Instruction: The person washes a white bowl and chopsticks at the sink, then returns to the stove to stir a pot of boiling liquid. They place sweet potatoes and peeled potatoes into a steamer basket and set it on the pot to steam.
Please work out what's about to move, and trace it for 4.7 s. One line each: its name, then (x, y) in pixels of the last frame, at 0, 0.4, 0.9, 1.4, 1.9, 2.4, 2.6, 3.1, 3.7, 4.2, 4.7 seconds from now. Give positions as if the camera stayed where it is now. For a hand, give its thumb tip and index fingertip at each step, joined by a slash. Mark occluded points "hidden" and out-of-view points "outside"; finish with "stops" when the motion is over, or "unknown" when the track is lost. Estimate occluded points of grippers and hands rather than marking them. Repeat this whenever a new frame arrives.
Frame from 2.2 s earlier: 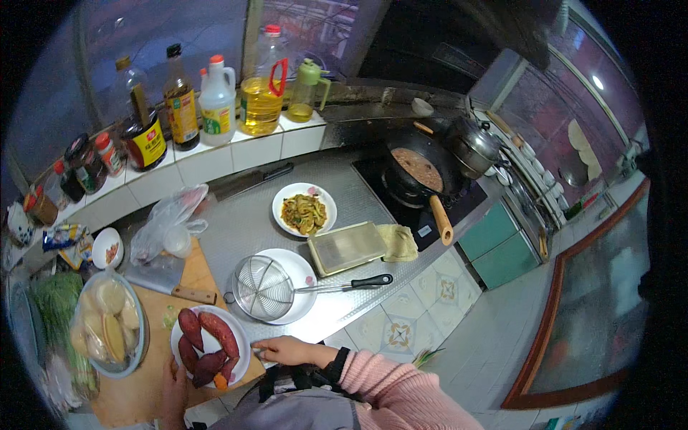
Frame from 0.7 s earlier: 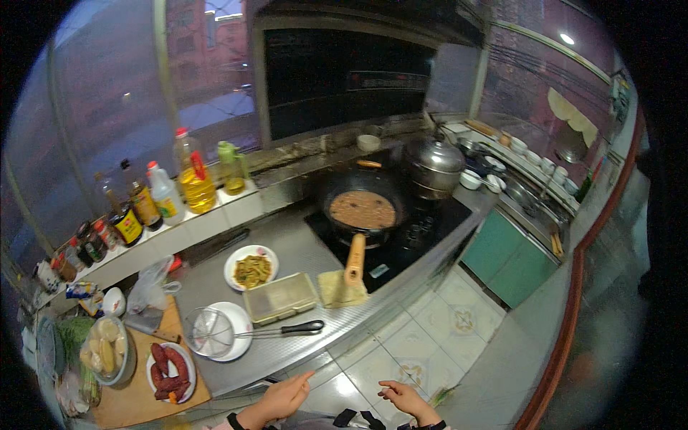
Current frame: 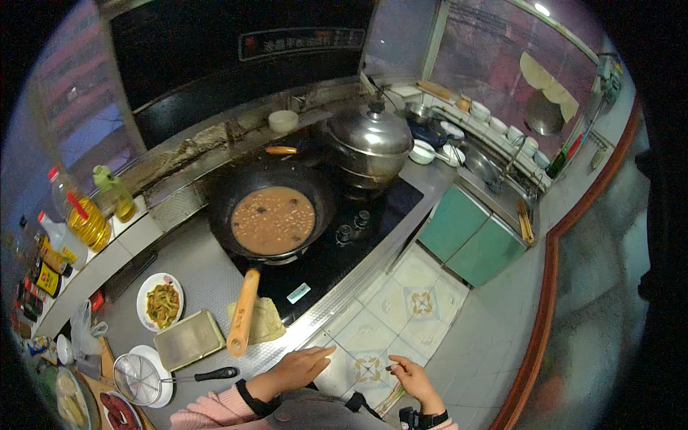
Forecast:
domed steel pot lid: (370, 127) (370, 127) (370, 127) (370, 127) (370, 127) (370, 127) (375, 134) (375, 106) (387, 85) stops
left hand: (328, 362)/(334, 347) (351, 330)/(350, 313) (383, 283)/(374, 272) (369, 243)/(359, 237) (382, 233)/(369, 231) (402, 242)/(388, 244) (404, 243)/(391, 244) (404, 241)/(390, 242) (397, 239)/(384, 242) (362, 227)/(345, 225) (362, 225)/(352, 229)
right hand: (393, 366)/(390, 358) (438, 299)/(435, 292) (466, 201)/(459, 197) (447, 144)/(440, 143) (421, 100)/(413, 100) (383, 102)/(379, 104) (373, 109)/(369, 109) (387, 81)/(385, 85) (407, 84)/(401, 86) (428, 102)/(422, 97) (431, 102)/(424, 94)

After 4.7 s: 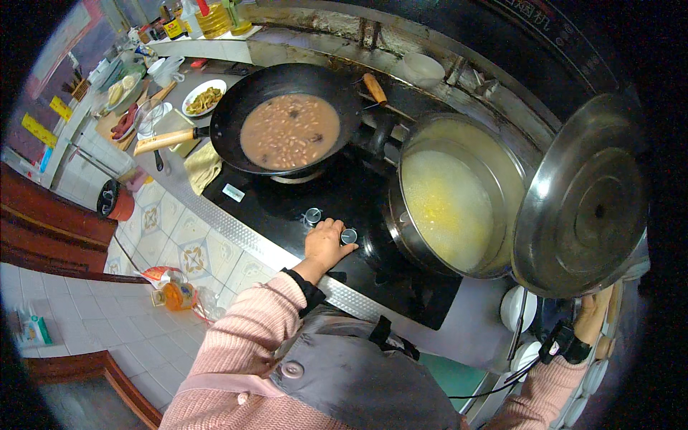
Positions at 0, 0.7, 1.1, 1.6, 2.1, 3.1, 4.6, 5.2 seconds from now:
domed steel pot lid: (582, 198) (591, 201) (585, 190) (527, 167) (469, 191) (481, 190) stops
white bowl: (525, 359) (525, 359) (525, 359) (525, 359) (525, 359) (525, 359) (531, 380) (481, 378)
pair of dark chopsticks: (519, 375) (519, 375) (519, 375) (519, 375) (519, 375) (519, 375) (531, 396) (511, 379)
left hand: (354, 245)/(342, 232) (343, 252)/(332, 232) (319, 263)/(316, 258) (316, 262)/(310, 266) (308, 270)/(304, 271) (329, 251)/(321, 255) (416, 321)/(411, 314) (470, 369)/(472, 350)
right hand: (591, 291)/(599, 270) (592, 276)/(597, 257) (600, 240)/(595, 229) (583, 187)/(575, 183) (524, 168)/(530, 166) (519, 345)/(530, 341) (521, 391)/(520, 387) (483, 395)/(490, 390)

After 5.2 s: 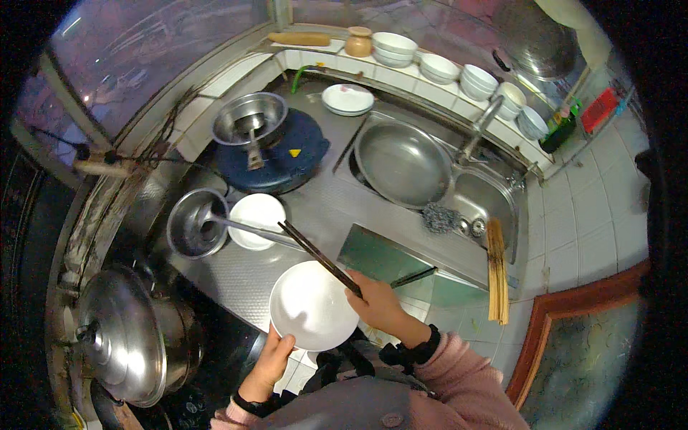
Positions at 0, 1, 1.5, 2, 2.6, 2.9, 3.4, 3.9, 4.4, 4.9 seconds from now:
white bowl: (314, 305) (433, 172) (450, 156) (442, 163) (446, 162) (446, 167) (441, 167) (439, 170) (430, 164) (435, 183)
pair of dark chopsticks: (321, 259) (413, 205) (423, 180) (413, 179) (413, 179) (410, 170) (401, 170) (408, 170) (415, 198) (403, 176)
left hand: (290, 333)/(286, 308) (415, 178)/(411, 186) (439, 162)/(428, 164) (433, 171)/(419, 170) (444, 169)/(422, 165) (437, 168)/(422, 167) (429, 173)/(420, 171) (422, 175)/(424, 184) (413, 179)/(413, 187) (419, 176)/(402, 173)
right hand: (344, 291)/(345, 272) (448, 200)/(441, 192) (467, 182)/(472, 171) (452, 191)/(449, 177) (441, 198)/(436, 189) (455, 190)/(453, 182) (456, 192)/(450, 185) (470, 169)/(466, 169) (449, 168)/(440, 170) (452, 174)/(439, 186)

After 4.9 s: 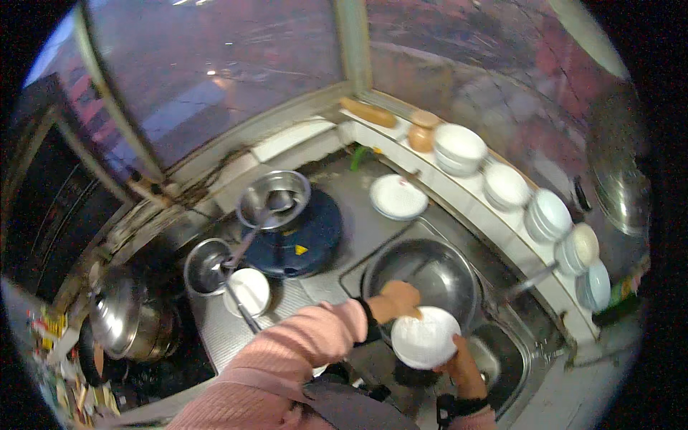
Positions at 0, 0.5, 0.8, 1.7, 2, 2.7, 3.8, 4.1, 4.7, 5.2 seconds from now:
white bowl: (426, 336) (437, 328) (440, 327) (434, 307) (431, 306) (432, 304) (427, 308) (428, 304) (423, 306) (434, 300)
pair of dark chopsticks: (399, 313) (402, 285) (403, 279) (393, 320) (388, 326) hidden hidden hidden (390, 352) (380, 335)
left hand: (420, 319)/(408, 306) (416, 325)/(405, 317) (421, 314)/(414, 309) (418, 307)/(414, 303) (422, 307)/(415, 300) (425, 310)/(414, 301) (414, 313)/(407, 307) (409, 310)/(409, 303) (416, 303)/(407, 300) (407, 290)/(402, 290)
right hand: (454, 334)/(440, 335) (464, 327)/(459, 322) (467, 325)/(464, 318) (416, 338)/(418, 322) (434, 336)/(431, 327) (417, 335)/(419, 323) (418, 339)/(420, 334) (405, 340)/(418, 328) (410, 341)/(414, 331) (439, 313)/(434, 306)

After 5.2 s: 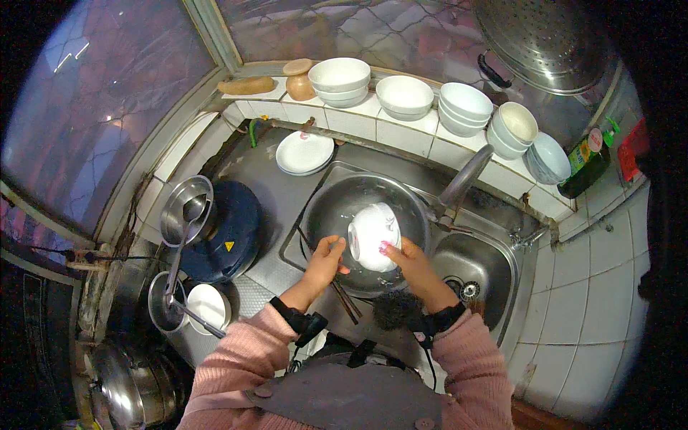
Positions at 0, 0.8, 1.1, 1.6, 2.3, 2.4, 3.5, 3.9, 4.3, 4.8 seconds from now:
white bowl: (375, 236) (393, 250) (394, 250) (415, 242) (409, 240) (406, 228) (402, 238) (392, 244) (375, 241) (393, 241)
pair of dark chopsticks: (340, 292) (325, 296) (363, 271) (382, 261) (377, 261) (377, 245) (367, 273) (360, 286) (345, 282) (340, 276)
left hand: (344, 238)/(342, 239) (358, 241)/(368, 246) (389, 245)/(395, 248) (410, 243)/(417, 245) (403, 244)/(410, 241) (404, 244)/(409, 239) (375, 237)/(385, 246) (365, 243)/(378, 249) (352, 248)/(361, 252) (366, 255)/(354, 245)
right hand: (385, 246)/(378, 242) (429, 223)/(408, 227) (447, 222)/(457, 212) (438, 242)/(447, 226) (431, 229)/(406, 233) (423, 234)/(404, 236) (435, 241)/(420, 242) (456, 222)/(448, 224) (403, 237)/(392, 241) (398, 252)/(411, 217)

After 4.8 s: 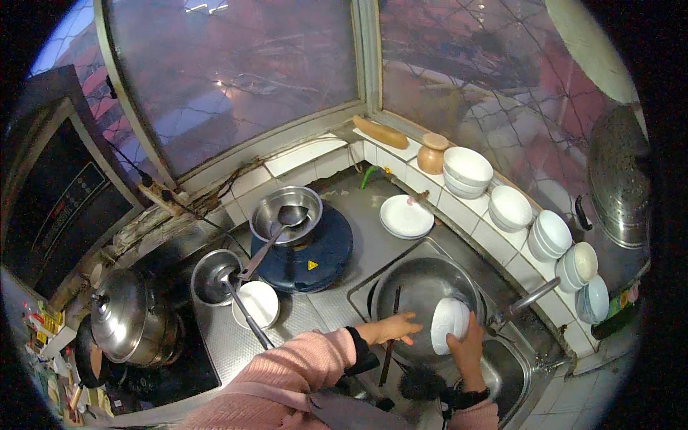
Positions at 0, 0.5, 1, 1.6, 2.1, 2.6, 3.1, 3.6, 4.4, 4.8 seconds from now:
white bowl: (449, 326) (442, 326) (439, 317) (432, 314) (442, 304) (448, 301) (451, 305) (437, 286) (448, 319) (448, 312)
pair of dark chopsticks: (390, 335) (420, 287) (419, 284) (404, 276) (400, 273) (398, 288) (403, 308) (387, 289) (432, 284) hidden
left hand: (422, 328)/(413, 315) (423, 322)/(428, 303) (416, 313)/(421, 302) (407, 315)/(411, 299) (410, 306)/(418, 286) (418, 308)/(423, 286) (423, 313)/(428, 300) (409, 293)/(410, 278) (425, 321)/(441, 294) (421, 306)/(437, 281)
right hand: (449, 337)/(472, 312) (440, 345)/(456, 315) (449, 334)/(450, 305) (457, 325)/(451, 302) (467, 319)/(473, 296) (462, 316)/(473, 298) (437, 316)/(431, 308) (443, 333)/(437, 329) (463, 331)/(470, 309) (467, 332)/(481, 307)

